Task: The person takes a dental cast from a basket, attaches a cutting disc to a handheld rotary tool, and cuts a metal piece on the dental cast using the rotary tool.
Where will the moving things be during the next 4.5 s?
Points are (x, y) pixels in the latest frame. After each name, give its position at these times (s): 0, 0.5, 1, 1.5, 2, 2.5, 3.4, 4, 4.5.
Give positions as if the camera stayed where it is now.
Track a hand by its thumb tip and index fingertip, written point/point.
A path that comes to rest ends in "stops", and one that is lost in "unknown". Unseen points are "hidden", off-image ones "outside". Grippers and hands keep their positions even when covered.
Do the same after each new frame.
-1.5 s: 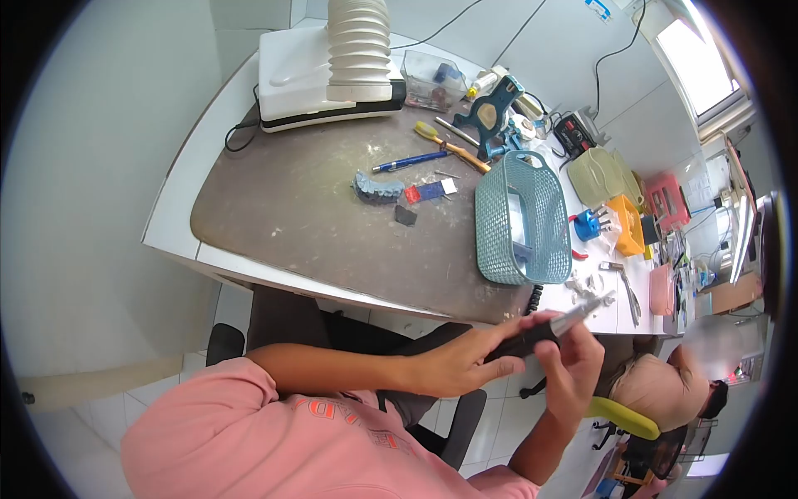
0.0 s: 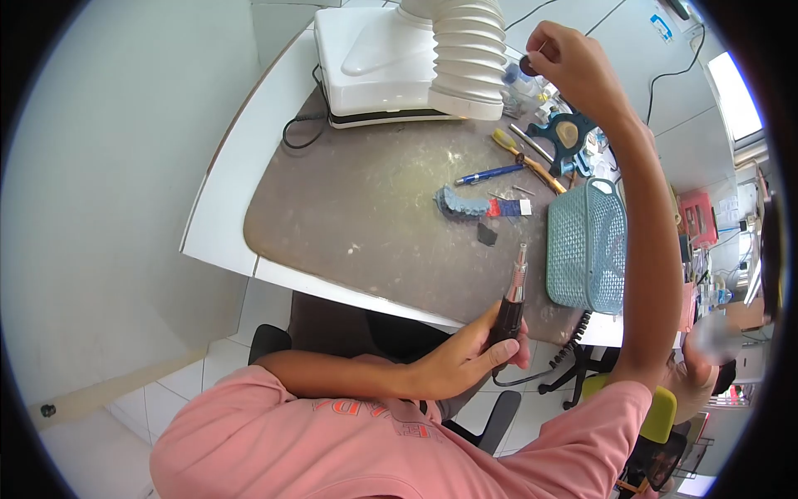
brown cutting disc on a mandrel: (529, 66) (539, 59) (516, 50) (534, 38) (522, 35) (522, 41) (552, 200) (542, 216) (533, 217)
right hand: (538, 54)/(541, 55) (543, 59)/(534, 54) (519, 45)/(517, 45) (535, 33)/(535, 33) (531, 29)/(530, 33) (518, 37)/(518, 40) (551, 221)/(541, 188) (551, 225)/(532, 203) (546, 219)/(527, 208)

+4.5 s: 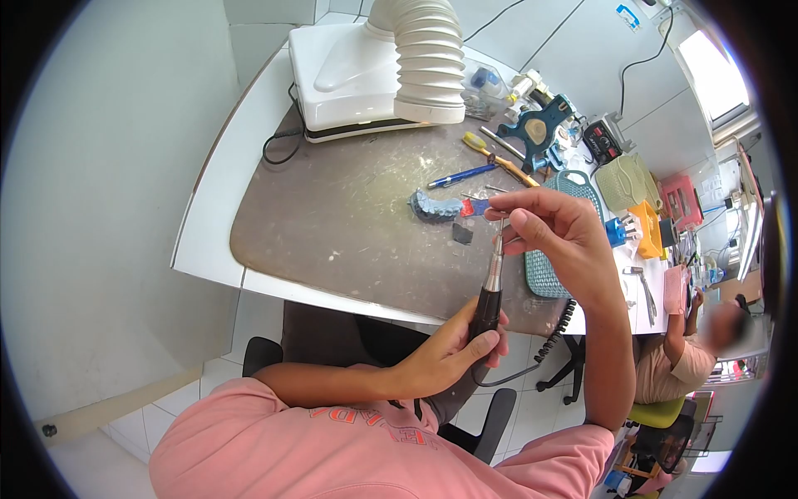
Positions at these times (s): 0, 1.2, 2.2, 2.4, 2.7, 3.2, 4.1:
black and silver rotary handpiece: (490, 298) (489, 292) (602, 324) (641, 310) (628, 231) (650, 232) (629, 165)
brown cutting disc on a mandrel: (501, 211) (493, 213) (606, 272) (658, 256) (633, 176) hidden hidden
blue dental cast: (436, 206) (436, 206) (439, 208) (439, 207) (455, 205) (462, 210) (447, 189)
teal plastic basket: (555, 249) (555, 249) (575, 253) (614, 229) (604, 193) (594, 192) (594, 192)
left hand: (497, 334)/(507, 323) (497, 330)/(505, 323) (425, 227)/(440, 200) (428, 223)/(437, 204) (446, 216)/(453, 204) (457, 220)/(467, 190) (446, 174)/(457, 162)
right hand: (512, 211)/(494, 202) (482, 299)/(486, 299) (587, 312)/(601, 312) (626, 296)/(636, 302) (617, 226)/(628, 222) (642, 215)/(651, 209) (611, 137)/(613, 143)

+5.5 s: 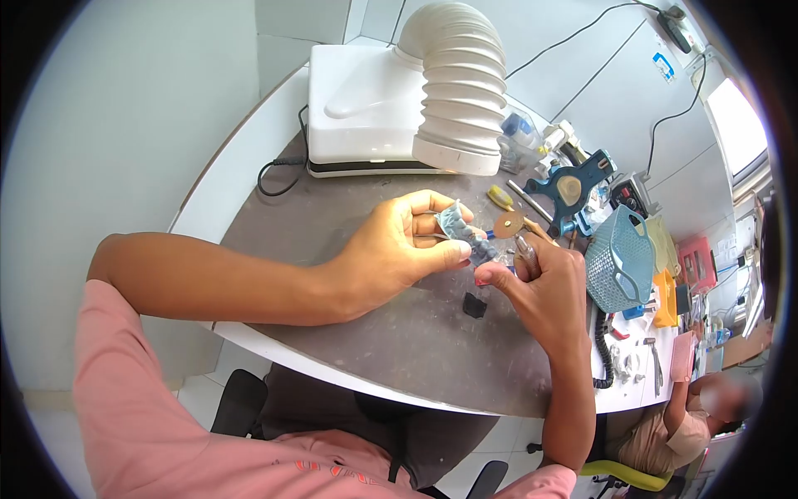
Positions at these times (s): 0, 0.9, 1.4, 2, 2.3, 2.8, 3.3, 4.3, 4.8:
brown cutting disc on a mandrel: (509, 225) (500, 233) (499, 235) stops
left hand: (465, 248)/(465, 217) (471, 261)/(468, 233) (473, 263)/(470, 234) unknown

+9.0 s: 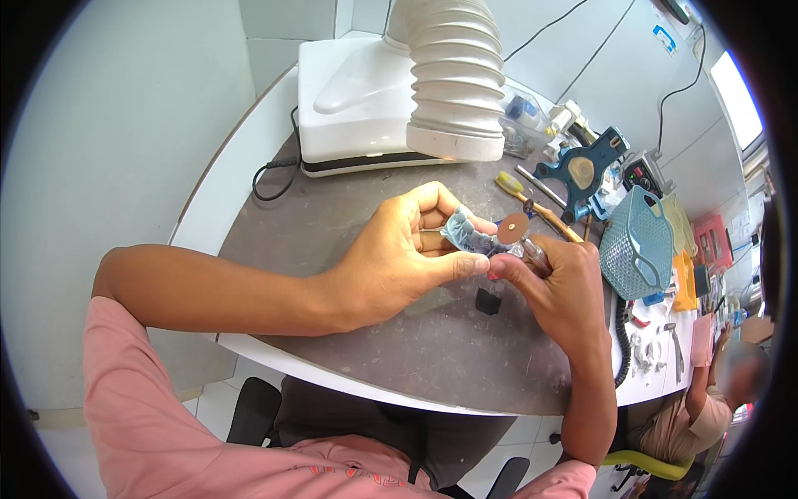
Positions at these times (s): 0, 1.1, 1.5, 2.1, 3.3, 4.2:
brown cutting disc on a mandrel: (512, 228) (507, 233) (508, 232) (507, 231) (529, 219) (510, 240)
blue dental cast: (470, 237) (466, 238) (466, 238) (466, 239) (479, 227) (466, 221)
left hand: (488, 266)/(477, 226) (488, 264)/(471, 233) (489, 270)/(471, 230) (489, 267)/(472, 230) (481, 251)/(475, 224) (477, 248)/(486, 206)

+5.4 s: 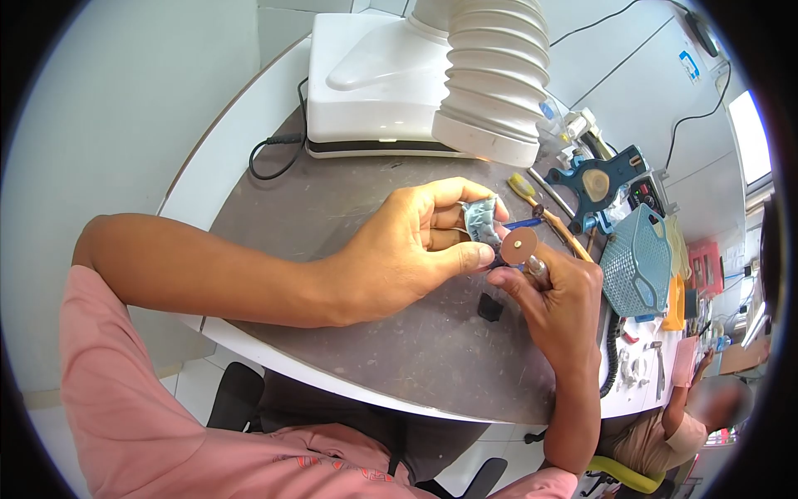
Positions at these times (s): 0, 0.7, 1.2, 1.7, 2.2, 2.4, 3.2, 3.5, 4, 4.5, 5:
blue dental cast: (483, 226) (482, 226) (481, 226) (481, 226) (481, 226) (481, 229) (481, 241) stops

